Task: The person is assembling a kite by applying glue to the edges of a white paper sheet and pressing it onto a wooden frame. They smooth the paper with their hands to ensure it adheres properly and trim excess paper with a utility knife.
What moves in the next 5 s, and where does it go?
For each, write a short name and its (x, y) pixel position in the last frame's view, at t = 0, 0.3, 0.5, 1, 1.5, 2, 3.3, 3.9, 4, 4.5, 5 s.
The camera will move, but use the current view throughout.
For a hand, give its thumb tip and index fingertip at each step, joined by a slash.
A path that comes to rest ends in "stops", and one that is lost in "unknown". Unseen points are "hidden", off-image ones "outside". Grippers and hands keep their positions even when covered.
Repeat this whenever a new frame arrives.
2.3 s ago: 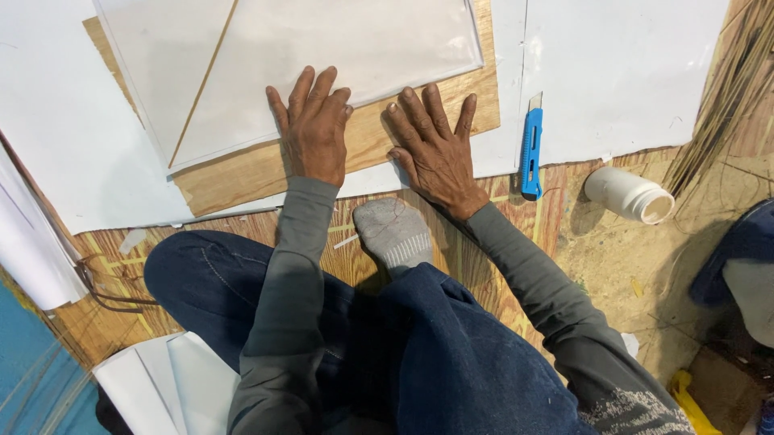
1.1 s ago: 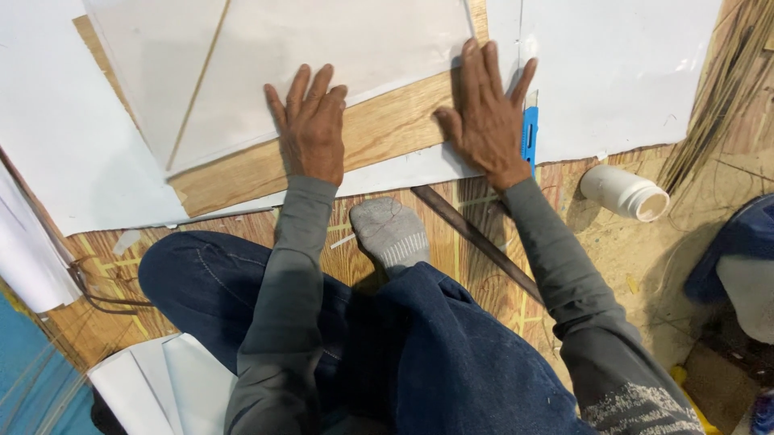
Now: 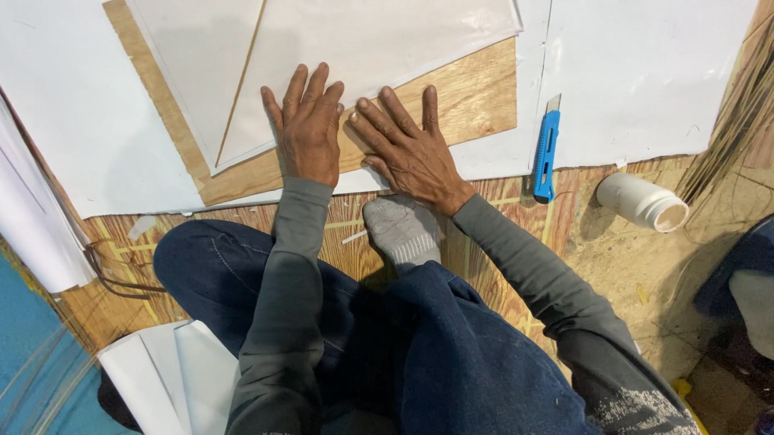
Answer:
white paper kite with wooden frame: (302, 42) (305, 42) (303, 40) (301, 38) (284, 46) (272, 53) (275, 60) stops
left hand: (339, 107)/(341, 87) (339, 106)/(340, 86) (339, 103)/(340, 85) (288, 103)/(295, 80) (248, 119)/(250, 108) (318, 139)/(289, 115) (302, 143)/(290, 116) (300, 142)/(291, 116) (300, 143)/(289, 116) (287, 142)/(287, 114) (294, 147)/(280, 113)
right hand: (363, 160)/(352, 117) (386, 144)/(381, 92) (462, 95)/(490, 26) (428, 126)/(441, 85) (407, 155)/(416, 115) (364, 161)/(349, 119) (366, 143)/(354, 95) (347, 161)/(331, 113) (349, 155)/(334, 109) (356, 138)/(343, 78) (335, 163)/(320, 113)

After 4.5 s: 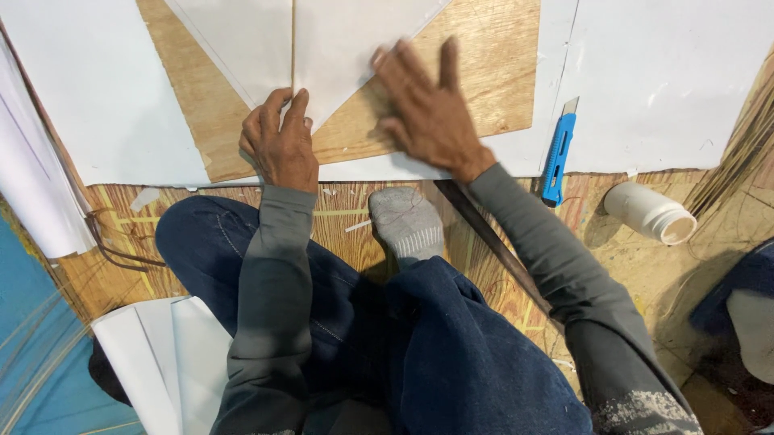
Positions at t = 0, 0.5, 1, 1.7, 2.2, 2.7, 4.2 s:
left hand: (303, 125)/(306, 96) (309, 131)/(298, 95) (293, 136)/(236, 112) (291, 136)/(233, 113) (284, 135)/(233, 111) (273, 137)/(233, 114) (274, 130)/(196, 138)
right hand: (374, 126)/(366, 64) (351, 150)/(340, 97) (346, 141)/(347, 84) (433, 28)/outside (303, 114)/(325, 46) unknown

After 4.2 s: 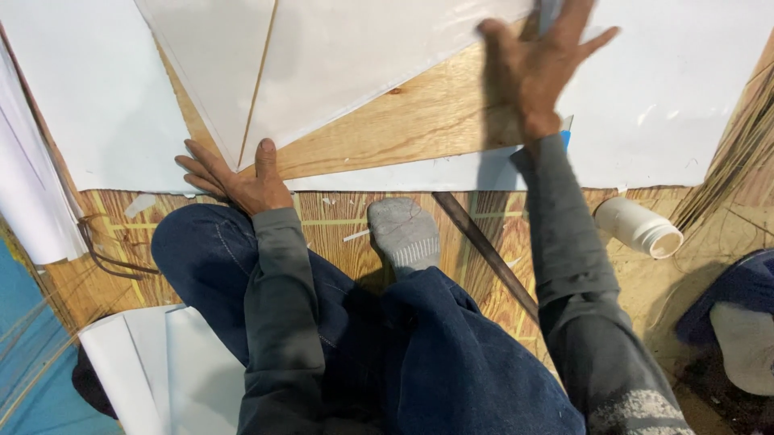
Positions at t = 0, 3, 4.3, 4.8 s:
white paper kite with wooden frame: (302, 42) (298, 27) outside outside
left hand: (265, 138)/(184, 144) (229, 153)/(196, 141) (274, 163)/(271, 165) (383, 173)/(378, 177)

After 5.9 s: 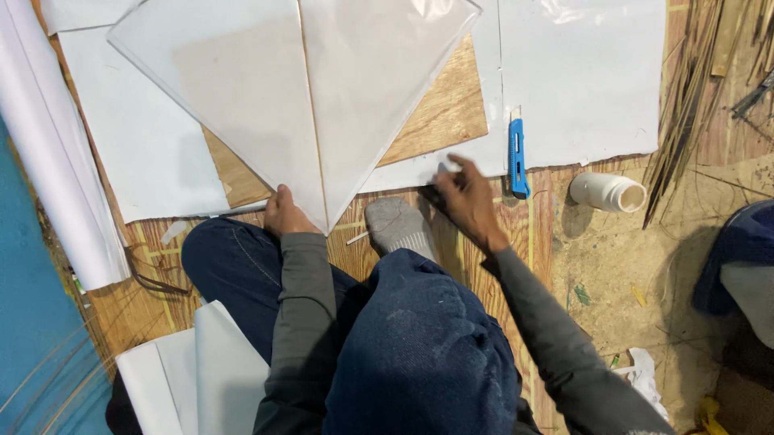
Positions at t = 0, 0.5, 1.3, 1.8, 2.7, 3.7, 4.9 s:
white paper kite with wooden frame: (302, 73) (301, 72) (309, 66) (328, 58) (269, 67) (270, 70) (265, 73)
blue utility knife: (518, 155) (518, 155) (518, 155) (518, 155) (502, 117) (480, 140) (451, 136)
left hand: (281, 185)/(284, 189) (290, 186)/(276, 192) (322, 180)/(311, 183) (349, 158)/(350, 166) (312, 144)/(315, 152) (418, 119)/(418, 111) (437, 102)/(437, 105)
right hand: (432, 177)/(445, 155) (448, 90)/(433, 56) (425, 164)/(457, 128) (426, 175)/(445, 154) (475, 127)/(506, 105) (478, 166)/(504, 139) (444, 158)/(455, 143)

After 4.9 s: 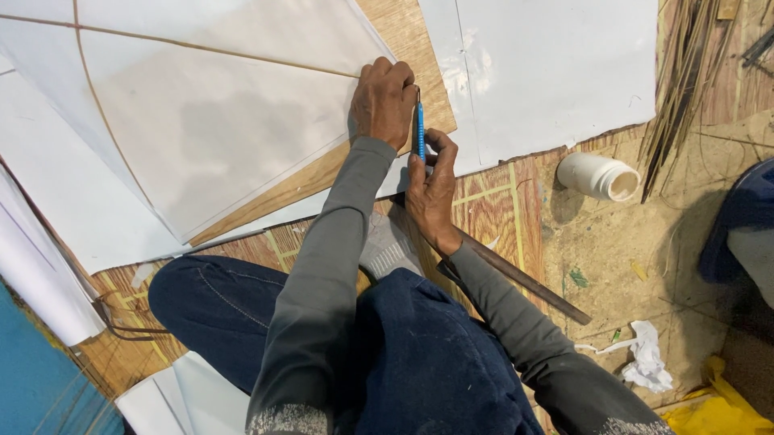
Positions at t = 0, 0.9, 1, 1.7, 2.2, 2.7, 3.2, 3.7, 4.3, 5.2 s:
blue utility knife: (420, 133) (474, 164) stops
left hand: (406, 85)/(405, 90) (403, 112)/(400, 75) (402, 110)/(402, 75) (402, 113)/(401, 77) (403, 107)/(402, 85) (396, 100)/(393, 111) (398, 103)/(397, 101) (393, 111)/(394, 93) (365, 128)/(352, 132) (362, 126)/(351, 132)
right hand: (417, 155)/(428, 135) (470, 187)/(487, 164) (466, 190)/(483, 166) (428, 88)/(447, 57) (426, 86)/(440, 63) (431, 99)/(447, 57) (425, 92)/(432, 54) (424, 87)/(431, 60) (425, 84)/(433, 55) (419, 85)/(458, 47)

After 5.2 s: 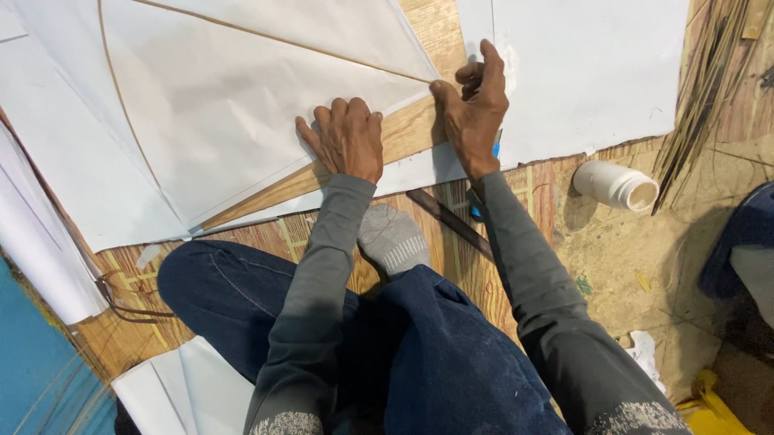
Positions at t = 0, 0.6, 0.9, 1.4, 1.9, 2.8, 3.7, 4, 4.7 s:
white paper kite with wooden frame: (227, 66) (241, 77) (242, 76) (243, 77) (250, 67) (260, 77) (275, 75) (264, 79) (265, 94)
left hand: (376, 117)/(365, 123) (391, 103)/(377, 107) (355, 131)/(343, 135) (343, 122)/(335, 140) (361, 109)/(347, 118) (318, 149)/(310, 163) (334, 123)/(323, 132) (316, 153)/(309, 161) (297, 194)/(286, 187)
right hand: (438, 79)/(482, 42) (409, 111)/(409, 80) (407, 113)/(408, 80) (364, 149)/(358, 111) (391, 117)/(391, 75) (370, 135)/(366, 91) (356, 137)/(345, 98) stops

